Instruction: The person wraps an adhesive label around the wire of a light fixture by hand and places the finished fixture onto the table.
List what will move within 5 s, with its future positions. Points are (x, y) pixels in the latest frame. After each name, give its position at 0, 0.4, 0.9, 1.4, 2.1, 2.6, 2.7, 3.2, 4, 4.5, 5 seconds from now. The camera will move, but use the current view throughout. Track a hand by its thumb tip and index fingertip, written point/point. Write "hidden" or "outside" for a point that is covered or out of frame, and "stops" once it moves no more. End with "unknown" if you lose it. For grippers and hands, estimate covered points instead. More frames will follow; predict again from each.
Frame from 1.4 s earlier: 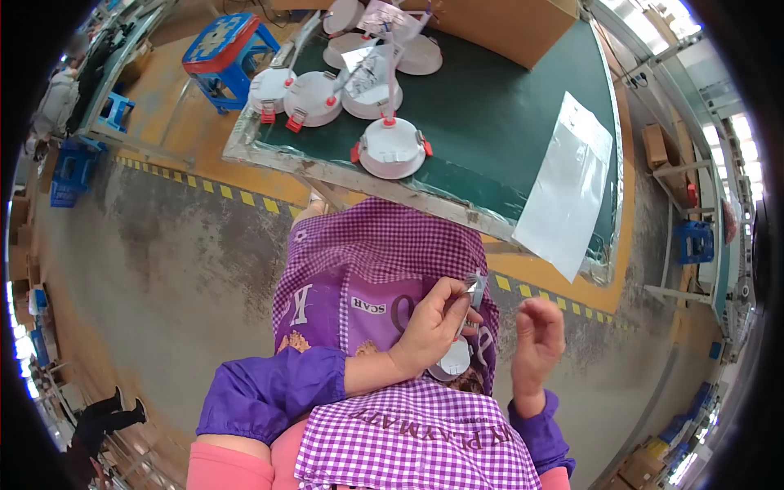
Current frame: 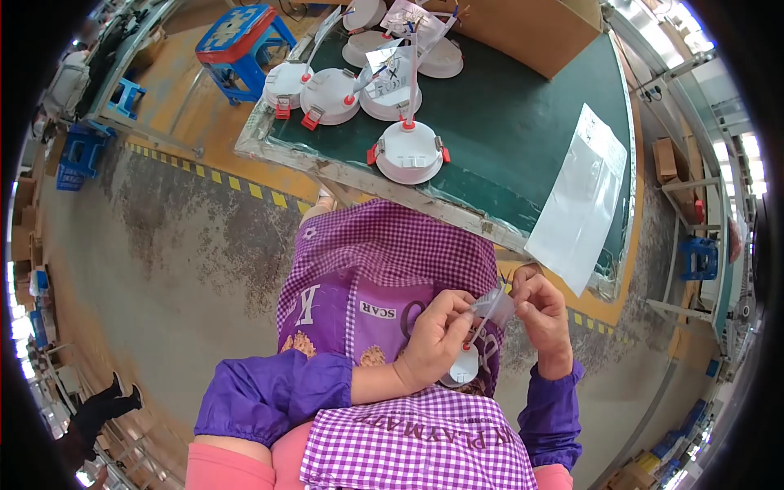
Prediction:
silver adhesive label: (494, 306) (489, 302) (482, 304) (476, 301) (463, 300) stops
left hand: (467, 316)/(473, 311) (461, 310)/(465, 307) (461, 307)/(466, 308) (458, 311)/(464, 310) (454, 319)/(442, 297) (446, 298)/(440, 292) (446, 297)/(440, 288) (442, 300)/(442, 292) (455, 311)/(447, 297) (458, 310)/(450, 298) (459, 308)/(451, 304)
right hand: (516, 308)/(517, 301) (523, 300)/(524, 294) (515, 298)/(488, 300) (508, 296)/(482, 296) (492, 296)/(469, 297) (487, 295)/(468, 295) (489, 294)/(467, 294) (487, 294)/(466, 289) (486, 295)/(468, 287) stops

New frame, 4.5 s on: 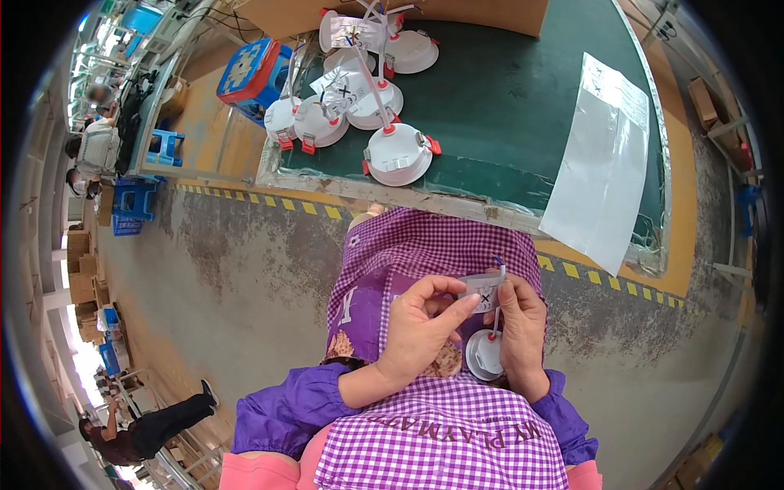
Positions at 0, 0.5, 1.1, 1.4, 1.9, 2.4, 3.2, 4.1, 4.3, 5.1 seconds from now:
left hand: (470, 303)/(464, 291) (469, 301)/(463, 297) (470, 304)/(466, 301) (468, 306)/(464, 303) (468, 307)/(465, 304) (472, 308)/(468, 305) (467, 312)/(464, 307) (470, 315)/(465, 309) (467, 314)/(461, 309) (462, 293)/(462, 293)
right hand: (504, 284)/(491, 275) (509, 282)/(492, 276) (510, 271)/(496, 267) (505, 273)/(502, 270) (507, 273)/(503, 267) (507, 272)/(508, 276) (514, 273)/(515, 288) (511, 272)/(512, 288) (512, 276)/(509, 286) (463, 325)/(487, 306)

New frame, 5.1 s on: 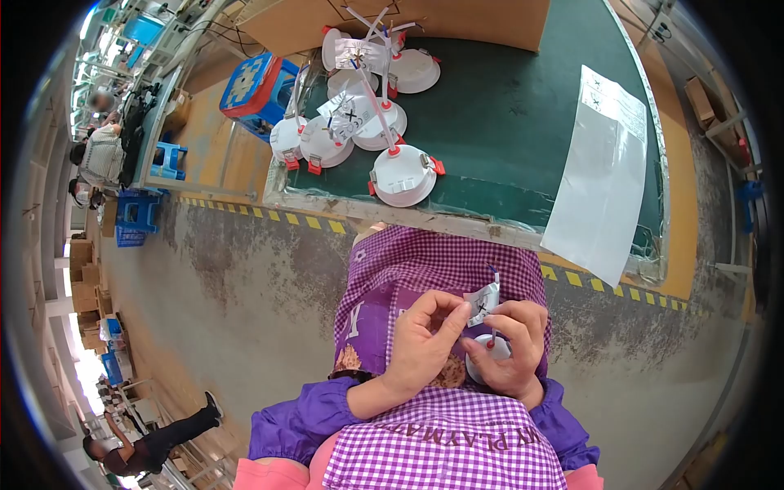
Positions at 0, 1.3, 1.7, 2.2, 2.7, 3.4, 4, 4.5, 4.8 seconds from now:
white round downlight with wire: (489, 356) (486, 358) (484, 358) (484, 358) (483, 359) (478, 350) stops
left hand: (466, 310)/(467, 309) (471, 321)/(470, 307) (472, 323)/(465, 307) (467, 320)/(461, 299) (483, 318)/(477, 318) (467, 318)/(467, 315) (475, 326)/(472, 319) (468, 326)/(468, 326) (461, 323)/(461, 322)
right hand: (468, 339)/(491, 321) (481, 329)/(489, 318) (487, 323)/(494, 316) (496, 320)/(504, 314) (499, 320)/(505, 312) (518, 329)/(531, 307) (484, 324)/(491, 312) (496, 315)/(502, 313) (507, 308)/(507, 310)

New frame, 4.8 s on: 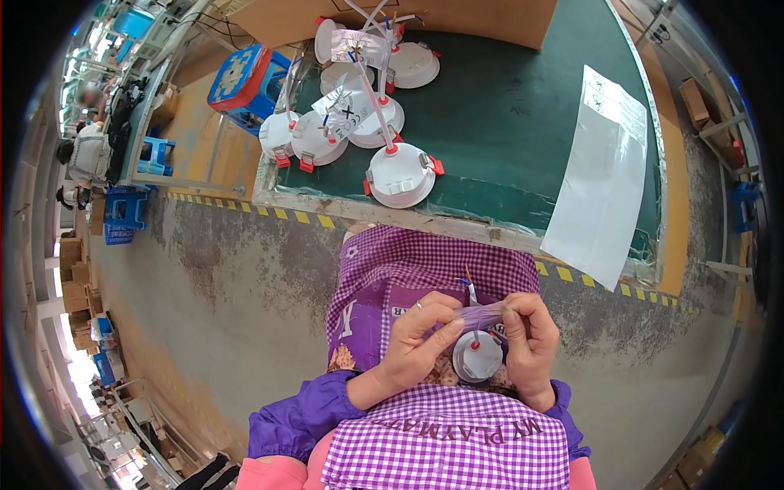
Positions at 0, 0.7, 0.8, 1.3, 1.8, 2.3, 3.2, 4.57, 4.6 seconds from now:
silver adhesive label: (479, 316) (483, 306) (484, 306) (468, 321) (446, 330) (458, 317) (467, 300) (479, 309) (480, 307)
left hand: (460, 327)/(460, 326) (440, 322)/(443, 322) (444, 323)/(448, 320) (429, 351)/(443, 329) (401, 370)/(442, 328) (453, 331)/(473, 323) (462, 317)/(480, 300) (441, 296)/(467, 290) (442, 296)/(467, 290)
right hand: (506, 312)/(506, 314) (534, 294)/(528, 294) (536, 293)/(529, 293) (519, 298)/(511, 299) (499, 305)/(490, 306) (509, 305)/(499, 303) (476, 355)/(515, 326) (484, 329)/(498, 325) (486, 328)/(500, 325)

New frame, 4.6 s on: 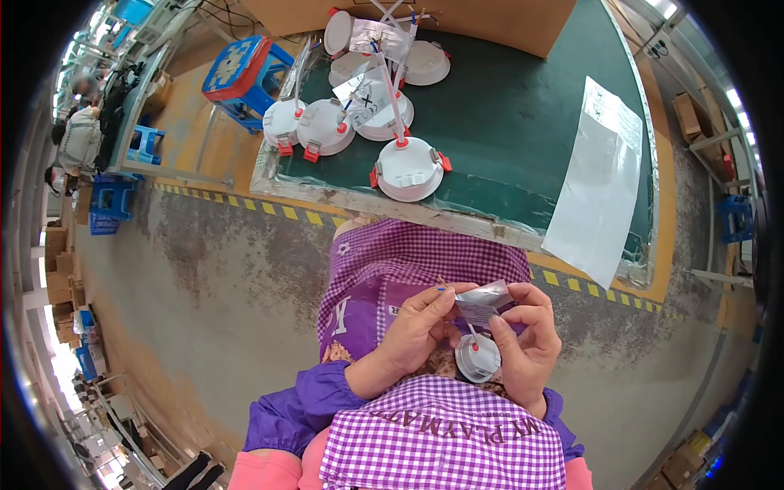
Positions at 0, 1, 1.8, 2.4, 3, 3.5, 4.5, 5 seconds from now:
white round downlight with wire: (478, 358) (477, 346) (455, 380) (459, 368) (460, 365) stops
silver adhesive label: (484, 303) (496, 300) (492, 327) (494, 320) (490, 318) (489, 318) (485, 328) (489, 318)
left hand: (445, 291)/(469, 286) (460, 291)/(480, 285) (456, 316)/(482, 302) (463, 305)/(484, 299) (462, 306)/(479, 302) (465, 310)/(483, 303) (465, 306)/(480, 295) (480, 319)/(488, 299)
right hand: (490, 323)/(504, 319) (505, 320)/(518, 319) (510, 340)/(524, 340) (514, 326)/(526, 329) (513, 322)/(525, 324) (515, 319)/(528, 323) (496, 339)/(509, 324) (509, 324)/(514, 325)

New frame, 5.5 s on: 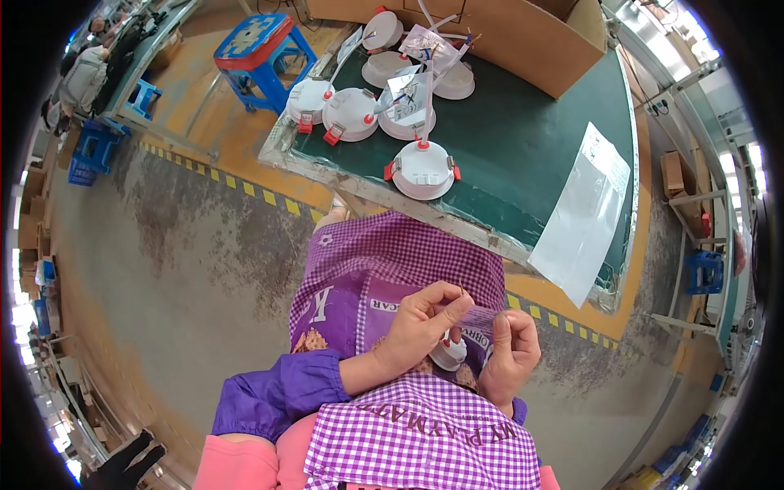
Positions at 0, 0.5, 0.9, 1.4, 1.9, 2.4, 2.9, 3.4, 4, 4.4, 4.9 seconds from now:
white round downlight with wire: (448, 352) (450, 349) (453, 350) (457, 348) (458, 347) (456, 350) (459, 352) (445, 394) (436, 400) (441, 395) (443, 386)
silver adhesive label: (479, 320) (479, 315) (480, 315) (482, 308) (476, 305) (478, 304) (482, 309) (447, 306) (436, 318) (426, 315) (426, 310)
left hand: (465, 306)/(468, 304) (465, 302)/(465, 306) (467, 304)/(464, 308) (469, 307)/(469, 302) (467, 298)/(467, 301) (466, 302)/(468, 303) (464, 304)/(468, 310) (458, 316)/(469, 325) (437, 332)/(438, 310) (435, 314)/(435, 312) (435, 313)/(436, 316)
right hand: (496, 320)/(498, 324) (495, 318)/(497, 321) (496, 313)/(496, 318) (494, 308)/(499, 297) (472, 322)/(479, 319) (486, 314)/(486, 320) (480, 322)/(487, 327) (477, 298)/(467, 298) (462, 313)/(459, 325) (459, 316)/(443, 323) (447, 335)/(443, 326)

